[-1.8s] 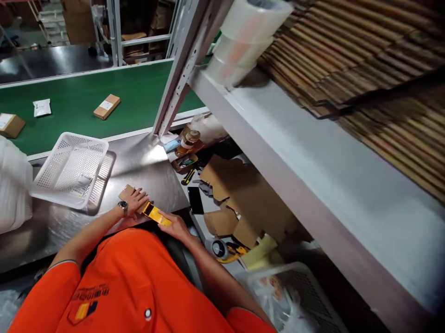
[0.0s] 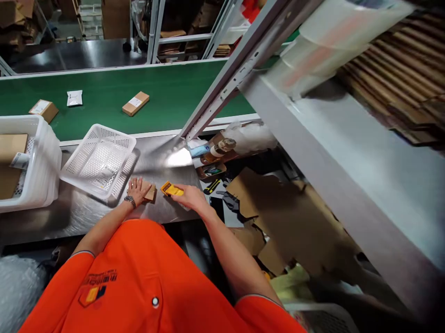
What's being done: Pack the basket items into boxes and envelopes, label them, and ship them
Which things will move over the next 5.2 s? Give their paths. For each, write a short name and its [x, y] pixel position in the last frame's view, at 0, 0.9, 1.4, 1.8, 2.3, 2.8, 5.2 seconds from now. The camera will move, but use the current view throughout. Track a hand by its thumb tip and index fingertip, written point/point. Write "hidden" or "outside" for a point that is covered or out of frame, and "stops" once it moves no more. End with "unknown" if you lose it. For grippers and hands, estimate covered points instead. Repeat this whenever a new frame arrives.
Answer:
small brown cardboard box: [147, 192] [143, 190] [140, 188] [131, 186] stops
yellow tape dispenser: [173, 191] [173, 175] stops
white shipping label: [106, 174] [106, 174] [104, 188] [113, 188] [129, 189] [129, 197] [145, 199]
left hand: [146, 201]/[150, 184] [105, 186]/[99, 178] [101, 193]/[99, 192] [125, 198]/[128, 196] [140, 199]/[140, 199] [138, 205]/[138, 204] [133, 211]/[138, 215]

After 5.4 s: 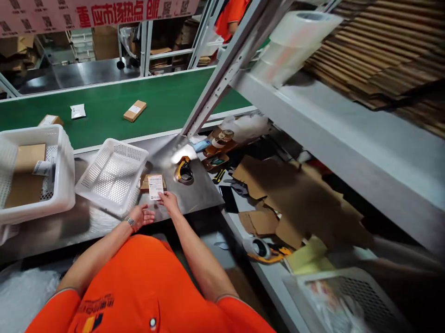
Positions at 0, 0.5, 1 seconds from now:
small brown cardboard box: [146, 183] [146, 183] [160, 181]
left hand: [148, 203]/[150, 207] [157, 190]/[158, 191] [158, 188]/[157, 179]

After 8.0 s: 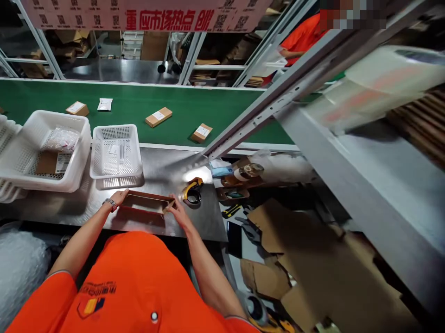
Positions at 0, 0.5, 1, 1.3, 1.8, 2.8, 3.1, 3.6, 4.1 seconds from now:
yellow tape dispenser: [192, 191] [192, 191] [192, 191] [192, 191] [192, 191] [160, 196] [153, 203] [150, 209] [153, 212]
right hand: [165, 206]/[168, 196] [154, 210]/[160, 201] [155, 200]/[160, 203] [164, 196]/[160, 198] [160, 206]/[162, 199] [175, 195]/[170, 190] [158, 209]/[155, 197] [157, 217]/[151, 205] [156, 222]/[154, 209]

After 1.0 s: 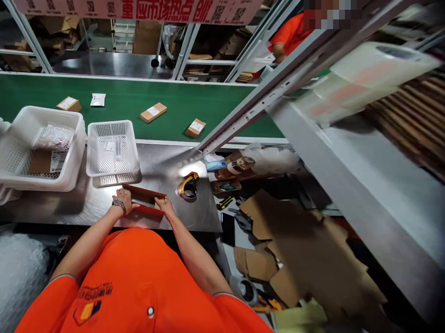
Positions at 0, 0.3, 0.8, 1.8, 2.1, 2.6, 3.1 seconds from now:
yellow tape dispenser: [188, 186] [188, 186] [188, 186] [159, 192] [152, 200] [149, 205] [152, 209]
long brown cardboard box: [143, 201] [143, 201] [144, 203] [146, 208] [147, 209] [145, 211] [142, 207]
left hand: [138, 203]/[127, 194] [138, 200]/[121, 186] unknown
right hand: [153, 197]/[158, 199] [162, 192]/[158, 195] [158, 202]/[159, 195] [173, 191]/[168, 186] [157, 205]/[153, 193] [156, 213]/[150, 201] [155, 218]/[153, 205]

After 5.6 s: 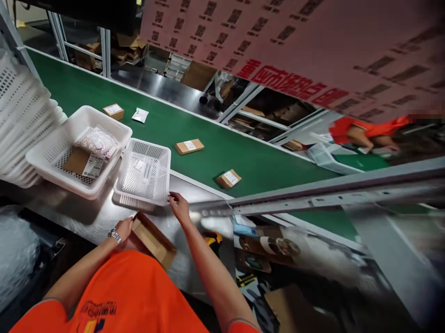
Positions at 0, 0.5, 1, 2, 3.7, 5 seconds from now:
yellow tape dispenser: [213, 241] [213, 241] [213, 241] [213, 241] [171, 239] [161, 245]
slim item in clear wrapper: [149, 173] hidden hidden [149, 240] hidden hidden
left hand: [132, 222]/[136, 220] [136, 223]/[142, 221] [133, 218]/[135, 217] [140, 242]/[139, 221] [143, 223]/[139, 220] [140, 215]/[137, 219]

